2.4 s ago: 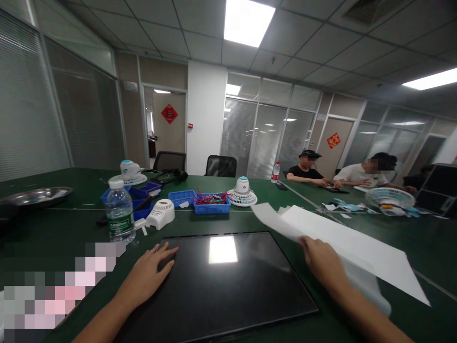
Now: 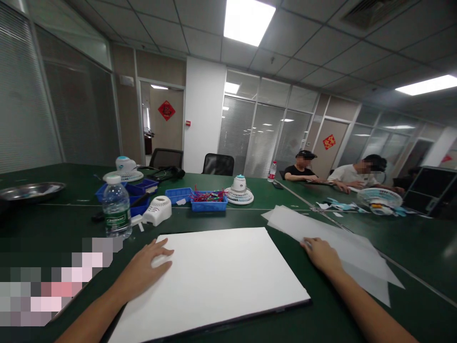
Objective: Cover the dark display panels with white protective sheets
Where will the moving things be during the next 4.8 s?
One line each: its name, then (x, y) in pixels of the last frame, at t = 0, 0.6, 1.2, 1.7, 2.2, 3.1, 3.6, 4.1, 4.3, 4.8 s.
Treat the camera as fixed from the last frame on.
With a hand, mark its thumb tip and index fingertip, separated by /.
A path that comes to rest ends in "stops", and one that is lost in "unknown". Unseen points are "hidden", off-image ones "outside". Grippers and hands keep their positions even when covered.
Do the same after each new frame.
dark display panel: hidden hidden hidden hidden hidden hidden hidden (237, 284) (238, 279) (261, 262)
white opaque sheet: (216, 276) (216, 276) (216, 276) (216, 276) (216, 276) (216, 276) (213, 273) (228, 254) (230, 254) (254, 245)
translucent film sheet: (332, 250) (245, 255) (220, 276) hidden hidden hidden hidden hidden hidden hidden
translucent film sheet: (350, 246) (350, 246) (350, 246) (335, 255) (226, 274) (216, 278) (210, 272) (217, 254) (219, 254) (240, 249)
left hand: (168, 263)/(172, 253) (167, 251)/(171, 244) (162, 259)/(170, 242) (161, 258)/(168, 244) (167, 252)/(168, 243) (160, 261)/(168, 241) (163, 250)/(168, 238) (169, 263)/(175, 244) (170, 261)/(177, 246) (165, 255)/(168, 237)
right hand: (305, 242)/(307, 243) (261, 284)/(255, 280) (303, 241)/(304, 231) (302, 238)/(302, 242) (250, 312)/(244, 297) (243, 339)/(224, 304) (246, 324)/(237, 320) (280, 279)/(271, 279) (278, 271)/(272, 268) (301, 253)/(293, 247)

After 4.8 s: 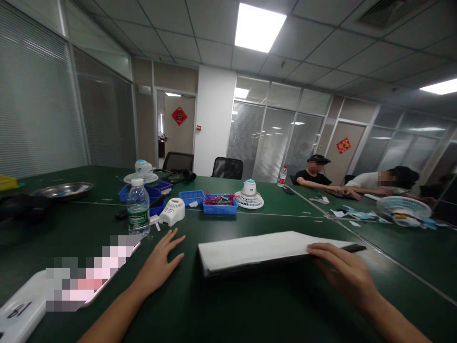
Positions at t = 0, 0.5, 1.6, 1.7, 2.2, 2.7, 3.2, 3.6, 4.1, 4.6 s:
dark display panel: (275, 266) (349, 270) (232, 285) (230, 275) (227, 259) (227, 259) (227, 259) (227, 259) (227, 259) hidden
white opaque sheet: (268, 249) hidden (342, 252) stops
translucent film sheet: hidden hidden hidden hidden hidden (353, 287) (282, 258) (230, 273) (225, 270) (225, 270)
translucent film sheet: (268, 249) hidden hidden hidden hidden hidden hidden hidden (347, 255) (275, 264)
left hand: (183, 253)/(185, 236) (184, 256)/(184, 241) (159, 233)/(173, 235) (164, 233)/(174, 235) (189, 259)/(193, 246) (189, 259)/(192, 246) (187, 253)/(191, 244) (188, 261)/(190, 243) (185, 258)/(189, 246) (186, 248)/(189, 243)
right hand: (317, 260)/(309, 253) (380, 253)/(381, 243) (267, 326)/(261, 303) (270, 298)/(265, 273) (305, 249)/(305, 243) (301, 249)/(305, 245) (277, 273)/(276, 275) (272, 294)/(259, 274) (311, 248)/(309, 245) (270, 273)/(262, 269)

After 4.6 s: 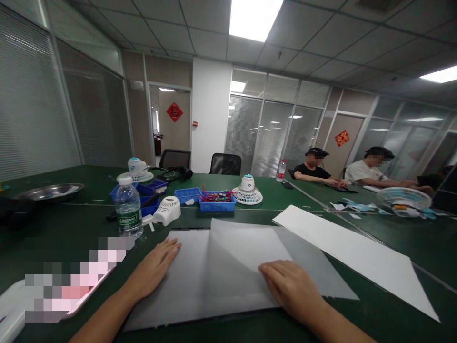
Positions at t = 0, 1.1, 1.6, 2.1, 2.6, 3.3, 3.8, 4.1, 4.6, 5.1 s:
white opaque sheet: (351, 250) (355, 258) (257, 261) (236, 264) (222, 258) (210, 261) stops
translucent film sheet: hidden hidden (340, 246) (340, 246) (340, 246) (340, 246) (330, 247) (329, 245) (258, 250) (213, 265)
translucent film sheet: (275, 265) (223, 273) (223, 273) hidden hidden hidden hidden hidden hidden hidden
left hand: (177, 251)/(182, 245) (178, 256)/(179, 252) (180, 247)/(179, 240) (179, 257)/(182, 241) (175, 254)/(179, 239) (178, 261)/(183, 242) (173, 261)/(180, 244) (170, 262)/(177, 244) (174, 245)/(176, 237) (173, 260)/(170, 232)
right hand: (269, 276)/(260, 271) (316, 242)/(316, 245) (258, 301)/(252, 292) (280, 311)/(263, 264) (273, 308)/(255, 266) (283, 257)/(278, 240) (305, 243)/(306, 245) (306, 246)/(307, 244) (259, 282)/(250, 273) (251, 293)/(238, 276)

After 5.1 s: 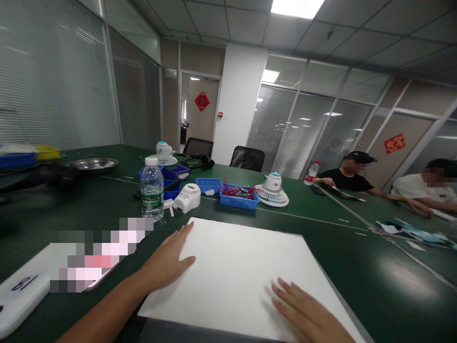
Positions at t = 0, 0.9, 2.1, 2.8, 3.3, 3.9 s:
white opaque sheet: (239, 276) (239, 276) (239, 276) (272, 287) (283, 277) (290, 279)
translucent film sheet: (243, 281) (243, 277) (247, 280) (265, 282) (274, 271) (277, 270)
left hand: (192, 257)/(191, 223) (186, 237)/(180, 228) (192, 251)/(196, 234) (195, 256)/(208, 247) (201, 272)/(210, 248) (204, 270)/(215, 251)
right hand: (292, 334)/(276, 305) outside/(278, 307) unknown

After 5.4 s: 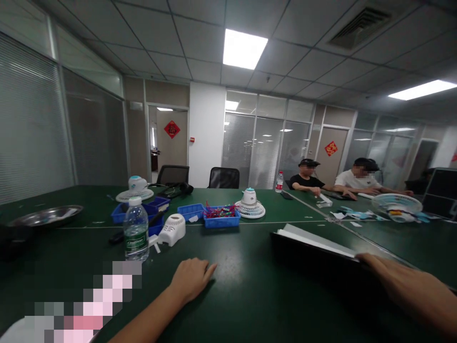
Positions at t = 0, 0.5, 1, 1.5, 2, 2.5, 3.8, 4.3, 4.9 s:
dark display panel: hidden (330, 256) (289, 283) (242, 314) (240, 299) (240, 299) hidden hidden hidden
white opaque sheet: hidden (323, 232) (374, 264) (374, 264) (374, 264) (369, 268) (233, 296) stops
translucent film sheet: hidden hidden hidden hidden hidden (377, 293) (354, 270) (292, 279) (241, 294)
translucent film sheet: hidden (323, 229) (343, 240) stops
translucent film sheet: hidden hidden hidden hidden hidden hidden hidden (346, 267) (358, 271)
left hand: (216, 264)/(207, 275) (203, 302)/(193, 322) (199, 280)/(189, 311) (195, 278)/(185, 297) (201, 284)/(202, 272) (190, 275)/(191, 275) (183, 282)/(190, 277) (190, 276)/(190, 260) (190, 282)/(194, 270)

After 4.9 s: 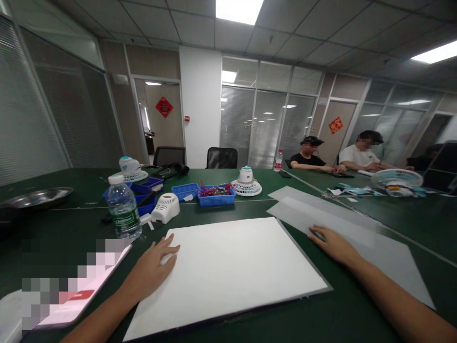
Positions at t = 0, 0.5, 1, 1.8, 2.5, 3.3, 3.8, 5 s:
translucent film sheet: (328, 212) (328, 212) (328, 212) (328, 212) (345, 228) (283, 220) (227, 268) (226, 268)
translucent film sheet: (350, 243) (308, 240) (229, 268) (225, 269) (225, 269) (225, 269) hidden hidden
right hand: (310, 235)/(310, 229) (291, 249)/(286, 244) (286, 262)/(274, 244) (322, 235)/(317, 227) (314, 235)/(320, 230) (302, 242)/(296, 233) (296, 313)/(267, 282) (285, 308)/(272, 299)

